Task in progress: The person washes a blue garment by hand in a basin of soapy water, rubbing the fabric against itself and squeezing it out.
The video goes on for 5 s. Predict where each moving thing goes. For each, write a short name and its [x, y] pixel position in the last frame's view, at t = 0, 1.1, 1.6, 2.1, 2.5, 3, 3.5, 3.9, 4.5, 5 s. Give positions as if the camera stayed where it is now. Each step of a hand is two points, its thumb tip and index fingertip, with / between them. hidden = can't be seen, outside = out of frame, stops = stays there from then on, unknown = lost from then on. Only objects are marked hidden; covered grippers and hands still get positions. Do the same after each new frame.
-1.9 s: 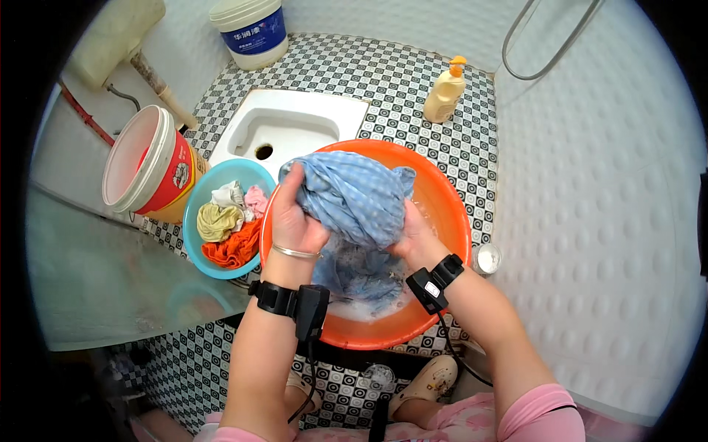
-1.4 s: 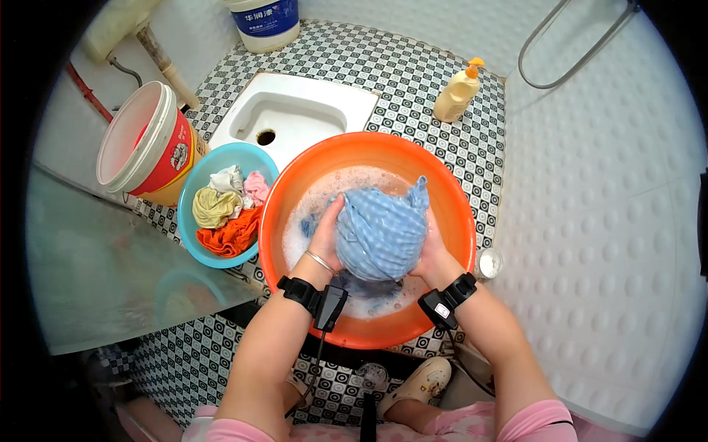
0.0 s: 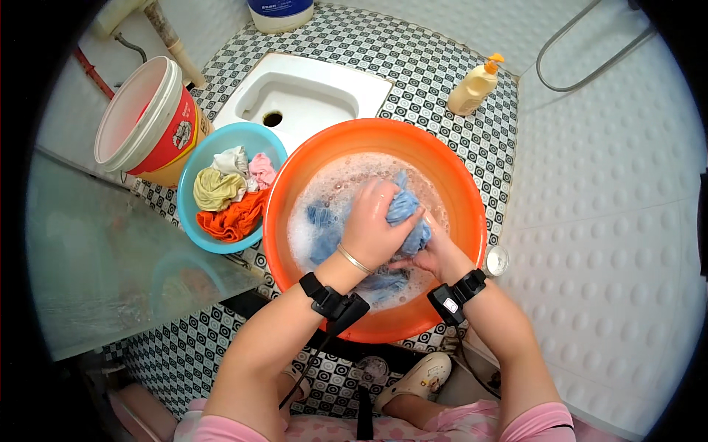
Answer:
light blue checked garment: [406, 215] [396, 225] [394, 246] [390, 260] [331, 166] [244, 180] stops
blue denim shorts: [335, 241] [335, 241] [335, 241] [335, 241] [335, 241] [341, 255] [387, 239] [351, 236] [373, 228] [358, 231]
left hand: [414, 206]/[397, 191] [384, 188]/[408, 200] [397, 203]/[412, 217] [389, 218]/[389, 228] [259, 192]/[275, 194] [280, 214]/[279, 213] [351, 226]/[353, 238] [330, 214]/[363, 222] [353, 228]/[326, 226] [341, 207]/[361, 219]
right hand: [414, 200]/[388, 212] [411, 220]/[415, 204] [396, 251]/[397, 232] [391, 264]/[384, 242] [358, 149]/[351, 140] [333, 246]/[332, 230] [407, 207]/[420, 189] [357, 243]/[356, 228] [412, 209]/[427, 193] [349, 253]/[346, 242]

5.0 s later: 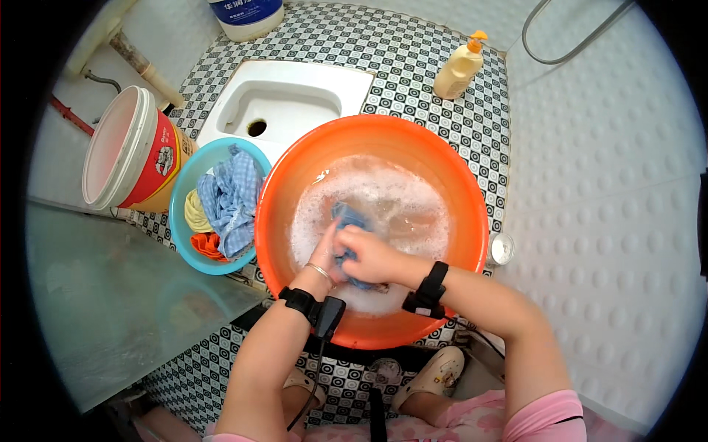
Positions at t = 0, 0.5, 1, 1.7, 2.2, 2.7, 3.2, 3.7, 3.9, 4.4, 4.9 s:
blue denim shorts: [353, 238] [368, 175] [375, 231] [374, 228] [373, 239] [385, 217] [380, 203] [372, 241] [378, 234] [369, 246] [360, 253]
left hand: [335, 213]/[358, 222] [299, 163]/[305, 154] [341, 221]/[341, 230] [346, 222]/[345, 218] [342, 260]/[341, 226] [327, 222]/[332, 207] [298, 181]/[307, 172] [350, 272]/[343, 252] [366, 279]/[362, 245] [339, 221]/[307, 209] [338, 217]/[356, 217]
right hand: [347, 260]/[343, 249] [431, 171]/[434, 158] [412, 219]/[432, 202] [407, 206]/[410, 191] [403, 282]/[394, 252] [447, 181]/[434, 176] [468, 184]/[451, 178] [411, 291]/[408, 285] [411, 222]/[422, 200] [383, 206]/[411, 188] [341, 236]/[349, 230]

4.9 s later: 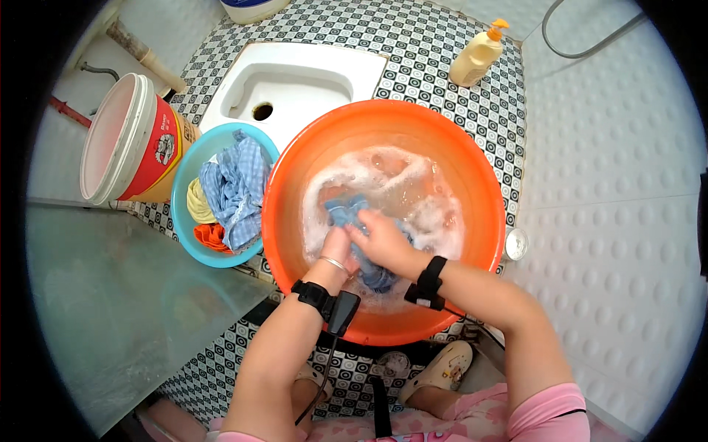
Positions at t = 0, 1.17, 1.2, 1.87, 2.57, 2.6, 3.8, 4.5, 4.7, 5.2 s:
blue denim shorts: [366, 246] [363, 258] [362, 262] [383, 220] [350, 235] [348, 233] [367, 230] [382, 226] [383, 235] [366, 244]
left hand: [342, 207]/[361, 207] [332, 207]/[353, 207] [329, 208]/[349, 207] [389, 248]/[374, 218] [343, 225]/[357, 226] [346, 224]/[360, 225] [340, 216]/[341, 222] [374, 252]/[362, 225] [376, 259]/[363, 238] [348, 211]/[375, 223]
right hand: [346, 228]/[354, 221] [345, 228]/[342, 212] [340, 234]/[336, 217] [401, 223]/[402, 193] [352, 247]/[356, 237] [349, 250]/[355, 242] [370, 228]/[368, 208] [407, 205]/[419, 186] [396, 219]/[396, 198] [368, 239]/[361, 215]

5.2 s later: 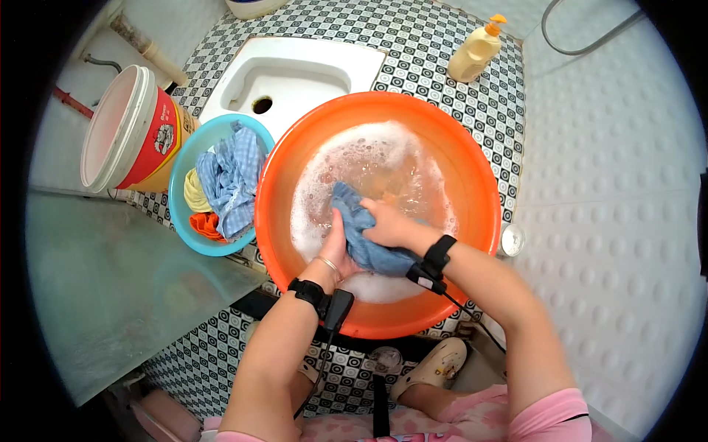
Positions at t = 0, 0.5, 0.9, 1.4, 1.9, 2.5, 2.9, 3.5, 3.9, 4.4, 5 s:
blue denim shorts: [363, 235] [381, 161] [372, 206] [378, 214] [385, 223] [357, 229] [374, 212] [374, 221] [376, 222] [376, 222] [370, 232]
left hand: [345, 202]/[372, 214] [348, 165]/[357, 151] [321, 208]/[321, 204] [369, 230]/[346, 209] [338, 225]/[333, 224] [348, 202]/[351, 209] [328, 214]/[305, 210] [340, 216]/[310, 204] [319, 204]/[347, 204] [358, 225]/[336, 206] [347, 219]/[338, 206]
right hand: [364, 230]/[358, 206] [425, 159]/[418, 143] [414, 250]/[405, 237] [403, 234]/[404, 209] [424, 209]/[425, 190] [363, 235]/[364, 222] [417, 198]/[426, 179] [398, 189]/[410, 159] [337, 237]/[338, 225] [422, 191]/[424, 166] [383, 202]/[382, 187]

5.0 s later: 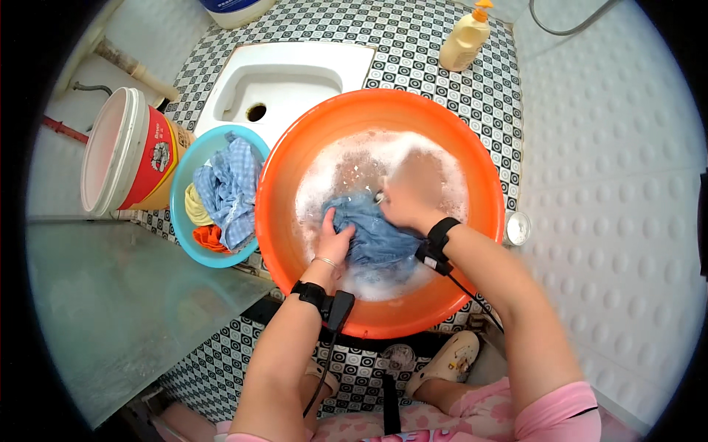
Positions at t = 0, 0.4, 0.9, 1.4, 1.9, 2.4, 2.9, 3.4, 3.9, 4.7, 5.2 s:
blue denim shorts: [374, 231] [365, 231] [381, 195] [389, 188] [357, 190] [369, 200] [340, 202] [362, 205] [343, 212] [345, 237] [385, 216]
left hand: [349, 220]/[340, 208] [347, 199]/[366, 214] [337, 187]/[328, 188] [333, 170]/[335, 156] [321, 194]/[296, 185] [351, 217]/[332, 211] [337, 214]/[356, 218] [347, 217]/[335, 220] [326, 204]/[355, 205] [321, 203]/[351, 211] [351, 190]/[339, 191]
right hand: [384, 200]/[382, 185] [352, 240]/[353, 229] [432, 158]/[428, 133] [453, 136]/[452, 137] [400, 206]/[407, 184] [418, 194]/[428, 181] [346, 238]/[345, 218] [416, 189]/[434, 176] [335, 239]/[344, 235] [350, 227]/[342, 224] [420, 197]/[417, 190]

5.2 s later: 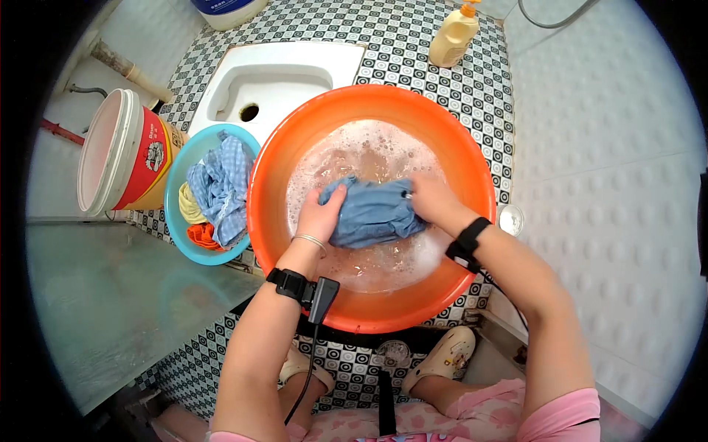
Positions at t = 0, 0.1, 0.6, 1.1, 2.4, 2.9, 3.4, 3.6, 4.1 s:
blue denim shorts: [373, 212] [362, 212] [353, 220] [345, 233] [356, 213] [357, 215] [363, 223] [381, 216] [376, 230]
left hand: [337, 187]/[326, 189] [333, 192]/[307, 182] [340, 236]/[325, 222] [309, 204]/[340, 207] [325, 224]/[312, 210] [347, 242]/[335, 240] [363, 218]/[353, 201] [373, 206]/[373, 203] [364, 188]/[381, 191]
right hand: [407, 192]/[404, 186] [415, 211]/[414, 206] [381, 209]/[377, 197] [339, 233]/[333, 207] [409, 224]/[409, 205] [405, 208]/[406, 178] [383, 207]/[377, 202] [398, 188]/[386, 182] [379, 194]/[380, 183]

